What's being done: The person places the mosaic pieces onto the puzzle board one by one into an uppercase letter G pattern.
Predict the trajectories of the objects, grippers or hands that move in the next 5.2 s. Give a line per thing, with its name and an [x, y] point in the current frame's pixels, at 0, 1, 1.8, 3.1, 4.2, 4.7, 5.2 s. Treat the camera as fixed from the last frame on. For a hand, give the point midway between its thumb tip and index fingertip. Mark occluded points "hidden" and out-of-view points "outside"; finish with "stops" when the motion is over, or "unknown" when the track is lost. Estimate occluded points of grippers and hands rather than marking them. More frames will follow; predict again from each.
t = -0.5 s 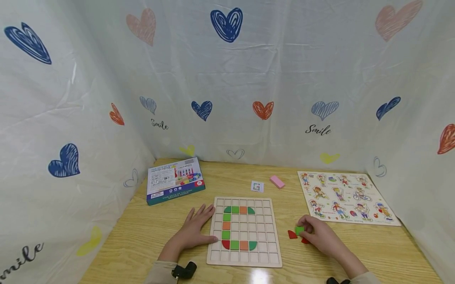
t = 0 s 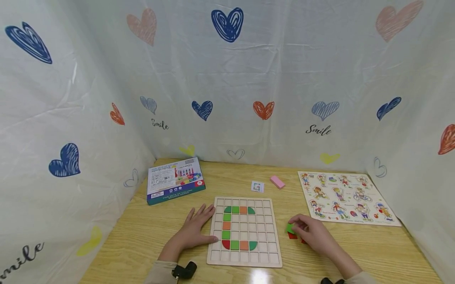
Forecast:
light green square mosaic tile: [291, 229] [254, 235] stops
red quarter-circle mosaic tile: [292, 236] [292, 236] [292, 236] [291, 233] [256, 226] [252, 226] [251, 226]
right hand: [289, 228] [251, 236] [252, 237] [287, 238] [254, 225] [249, 227] [248, 229]

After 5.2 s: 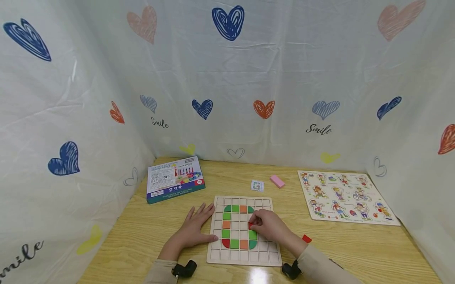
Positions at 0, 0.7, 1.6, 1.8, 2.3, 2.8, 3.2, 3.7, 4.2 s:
red quarter-circle mosaic tile: [306, 239] [306, 239] [304, 238] [306, 238] [299, 233] [289, 232] [273, 226] [254, 221] hidden
right hand: [248, 229] [254, 227] [301, 238] [304, 242] [297, 238] [286, 233] [271, 226] [251, 223] unknown

